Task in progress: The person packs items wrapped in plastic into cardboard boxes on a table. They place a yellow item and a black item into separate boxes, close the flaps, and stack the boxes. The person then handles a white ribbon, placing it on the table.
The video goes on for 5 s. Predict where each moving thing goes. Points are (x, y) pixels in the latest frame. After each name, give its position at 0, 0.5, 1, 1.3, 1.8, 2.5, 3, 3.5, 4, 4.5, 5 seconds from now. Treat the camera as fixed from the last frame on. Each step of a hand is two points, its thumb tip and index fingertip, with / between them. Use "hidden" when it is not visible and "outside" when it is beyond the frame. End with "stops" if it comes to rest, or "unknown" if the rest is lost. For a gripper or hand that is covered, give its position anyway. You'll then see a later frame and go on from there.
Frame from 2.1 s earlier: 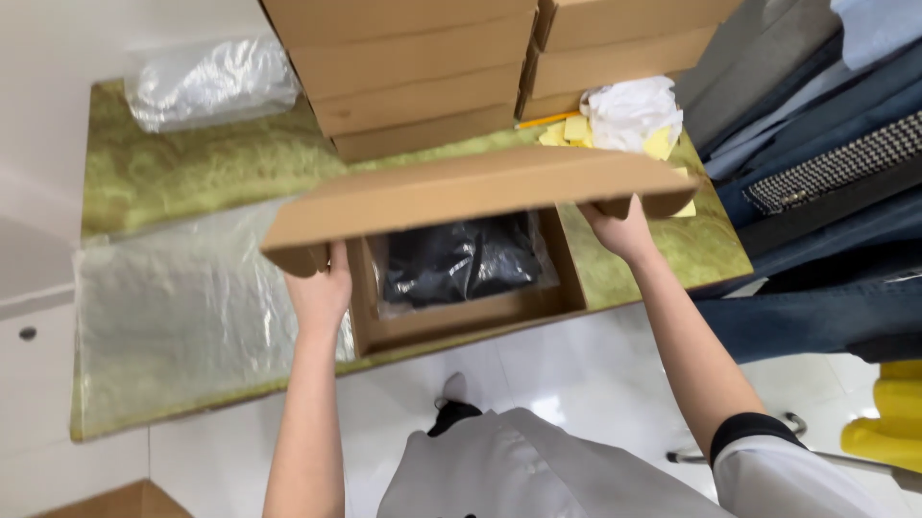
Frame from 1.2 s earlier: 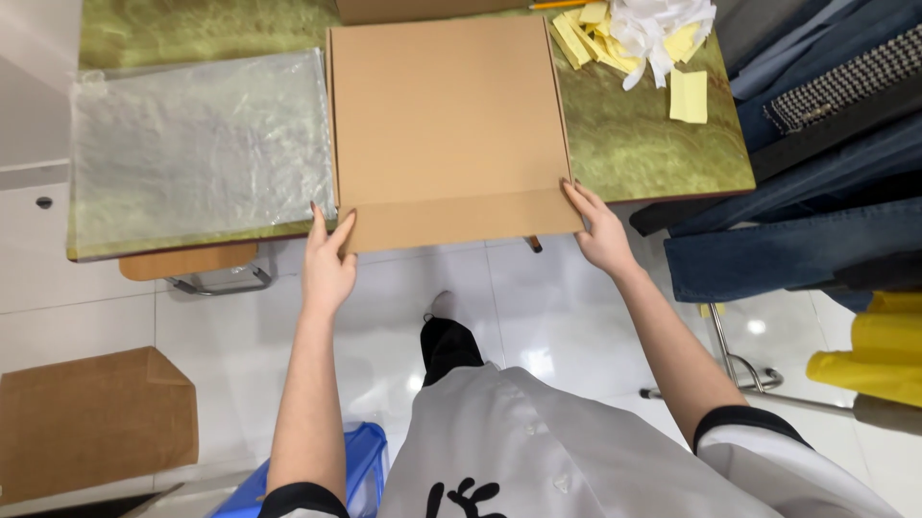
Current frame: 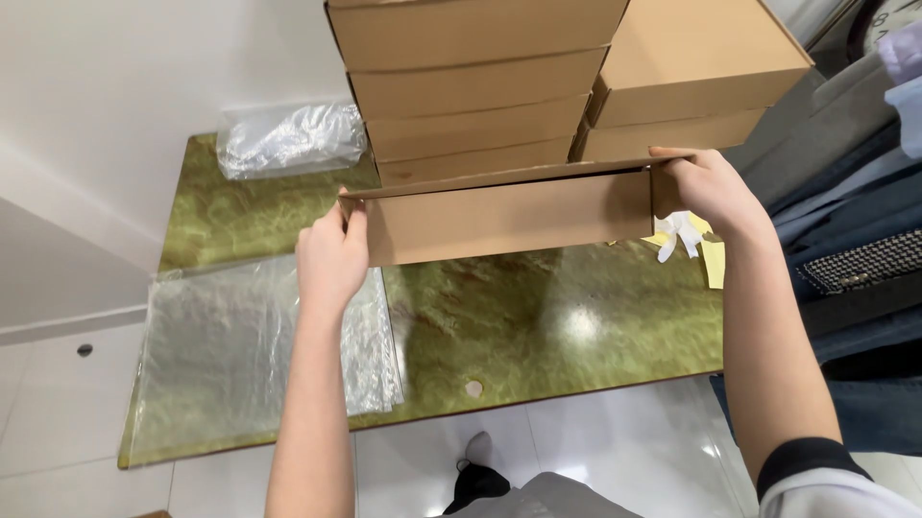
brown cardboard mailer box: (507, 213) (497, 188) (511, 187) (511, 185) (510, 182) (511, 179) (515, 250) (497, 271) (499, 274) (501, 282) (524, 357)
left hand: (355, 203)/(361, 228) (351, 176)/(351, 200) (359, 168)/(361, 183) (356, 167)/(355, 204) (359, 159)/(349, 211) (372, 156)/(349, 147) (406, 266)/(364, 246) (455, 346)/(415, 323) (476, 290)/(455, 260) (441, 348)/(387, 326) (459, 432)/(421, 408)
right hand: (677, 168)/(646, 150) (664, 137)/(649, 139) (658, 151)/(644, 132) (666, 142)/(648, 130) (665, 142)/(642, 129) (653, 140)/(652, 117) (642, 260)/(669, 190) (589, 308)/(618, 281) (520, 275)/(536, 242) (582, 310)/(601, 285) (623, 390)/(636, 363)

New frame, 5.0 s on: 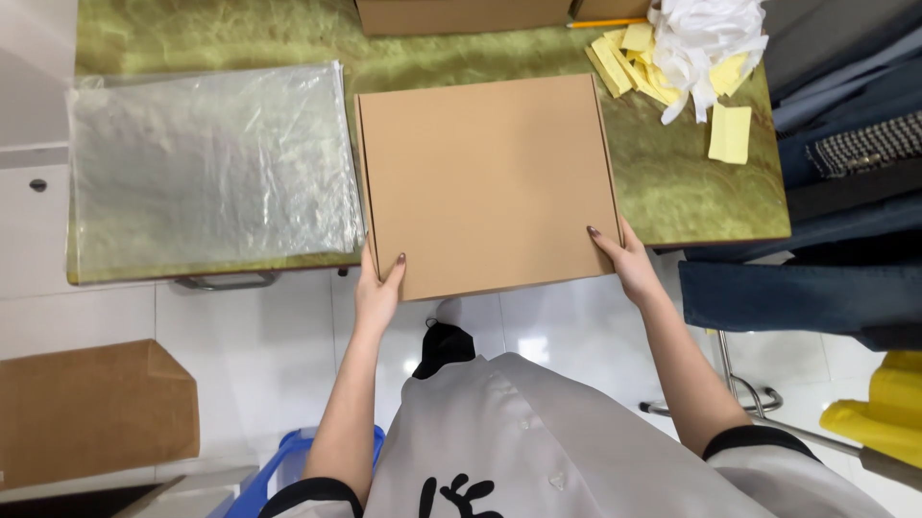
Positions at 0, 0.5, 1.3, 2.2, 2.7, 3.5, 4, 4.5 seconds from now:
brown cardboard mailer box: (487, 187) (516, 267) (627, 266) outside outside outside outside hidden
left hand: (408, 252)/(371, 229) (431, 355)/(394, 319) (398, 451)/(361, 336) unknown
right hand: (586, 230)/(605, 208) (633, 320)/(641, 286) (882, 359)/(862, 278) unknown

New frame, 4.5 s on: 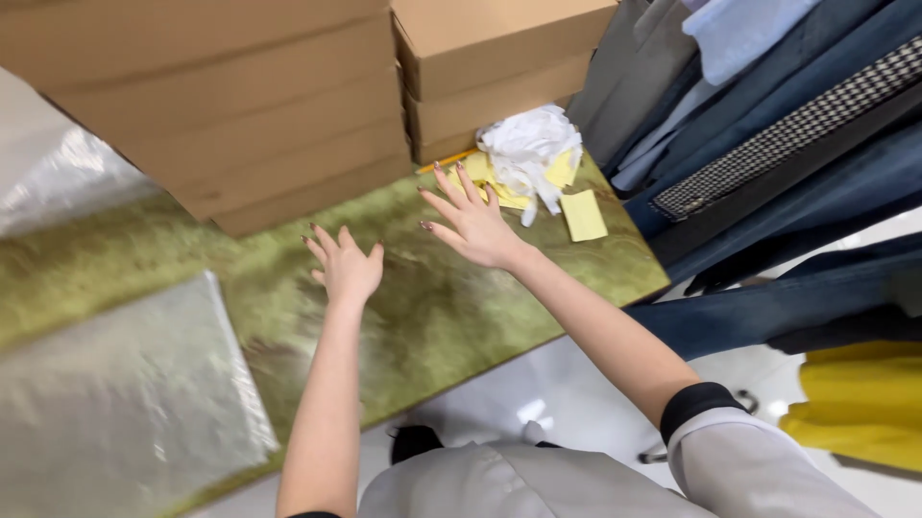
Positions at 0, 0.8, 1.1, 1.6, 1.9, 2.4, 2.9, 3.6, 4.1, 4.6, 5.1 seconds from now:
brown cardboard mailer box: (501, 40) (501, 40) (501, 40) (501, 40) outside (545, 3) (527, 19) (616, 178) (634, 295) (585, 367) (441, 371)
left hand: (381, 247)/(343, 230) (529, 219)/(489, 197) (532, 163)/(494, 138) (489, 63)/(441, 50) (469, 45)/(423, 42) (506, 98)/(459, 93) (459, 73)/(436, 85) (553, 257)/(513, 248) (579, 403)/(535, 382) outside/(506, 502) outside/(330, 508)
right hand: (427, 229)/(423, 196) (620, 189)/(622, 158) (643, 131)/(658, 101) (626, 1)/outside outside (672, 19)/(665, 17) (635, 15)/(627, 23) (746, 179)/(729, 171) (766, 289)/(746, 275) (710, 332)/(691, 312) (568, 340)/(564, 320)

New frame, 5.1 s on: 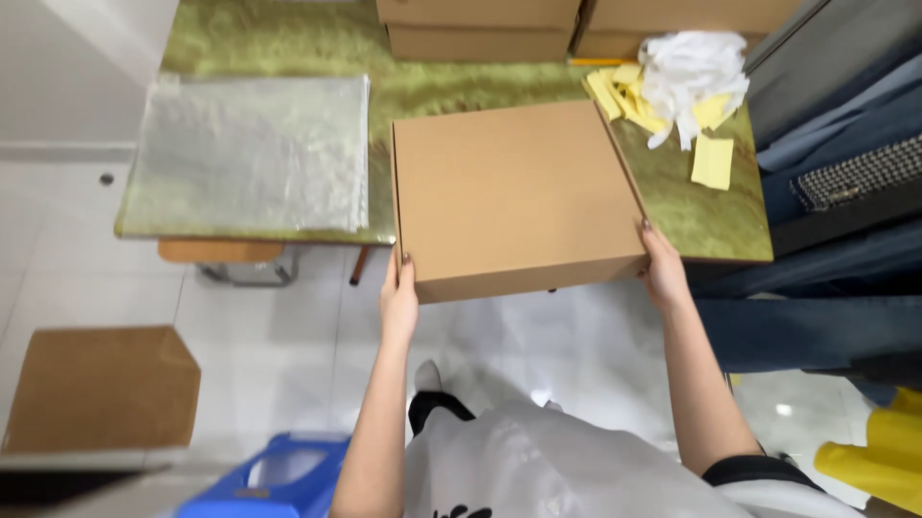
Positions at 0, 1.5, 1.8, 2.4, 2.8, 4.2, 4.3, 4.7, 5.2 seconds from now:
brown cardboard mailer box: (519, 199) (487, 169) (488, 146) (481, 81) (484, 63) (477, 57) stops
left hand: (408, 253)/(395, 247) (380, 225)/(373, 258) (362, 175)/(352, 214) outside outside (321, 17)/(308, 10) (303, 36)/(295, 34) (233, 19)/(233, 30) outside
right hand: (643, 223)/(646, 215) (566, 225)/(590, 245) (610, 181)/(612, 197) outside outside outside (327, 12)/outside (280, 7)/outside outside

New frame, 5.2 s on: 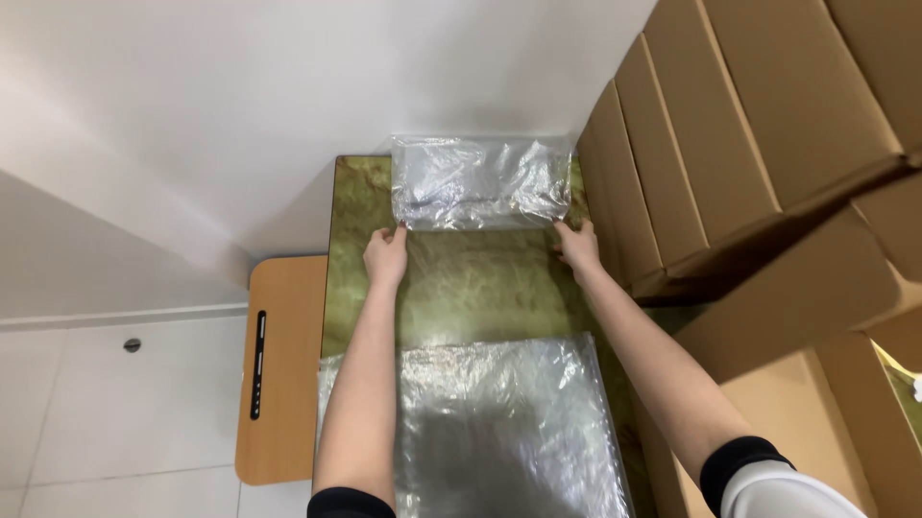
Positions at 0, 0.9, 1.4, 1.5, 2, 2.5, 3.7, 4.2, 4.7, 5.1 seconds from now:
white item in clear plastic bag: (481, 183) (476, 217) (462, 254) (464, 259) (470, 373) outside (803, 461) (782, 447) (788, 457) (788, 457)
left hand: (404, 224)/(388, 233) (401, 265)/(406, 277) (411, 270)/(402, 283) (407, 278)/(401, 287) (377, 392)/(377, 414) outside (777, 495)/(748, 456) (813, 483)/(776, 436) (900, 405)/(872, 395) (749, 347)/(730, 356)
right hand: (553, 221)/(581, 223) (558, 248)/(558, 250) (537, 241)/(540, 245) (542, 245)/(543, 247) (575, 329)/(589, 349) outside (883, 445)/(921, 412) (836, 461)/(826, 419) outside outside

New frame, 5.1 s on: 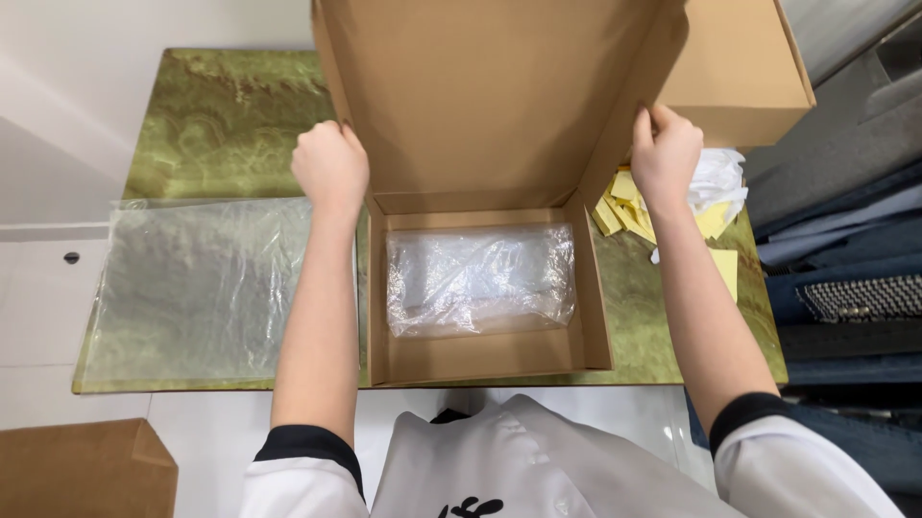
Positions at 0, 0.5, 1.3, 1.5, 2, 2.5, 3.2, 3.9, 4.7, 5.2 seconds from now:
brown cardboard mailer box: (487, 194) (492, 214) (510, 314) (502, 315) (487, 299) (496, 293) (509, 259) (498, 244) stops
left hand: (342, 130)/(341, 144) (353, 220)/(355, 224) (384, 434)/(327, 404) (367, 460)/(365, 417) (385, 450)/(407, 406) (393, 438)/(403, 392) (312, 265)/(323, 231) (315, 261)/(323, 243) (315, 248)/(320, 240) (317, 239)/(326, 229)
right hand: (641, 112)/(642, 134) (643, 198)/(636, 211) (638, 375)/(695, 323) (662, 418)/(655, 370) (632, 419)/(612, 382) (648, 402)/(632, 373) (750, 249)/(704, 224) (723, 213)/(704, 225) (719, 222)/(708, 239) (725, 222)/(702, 215)

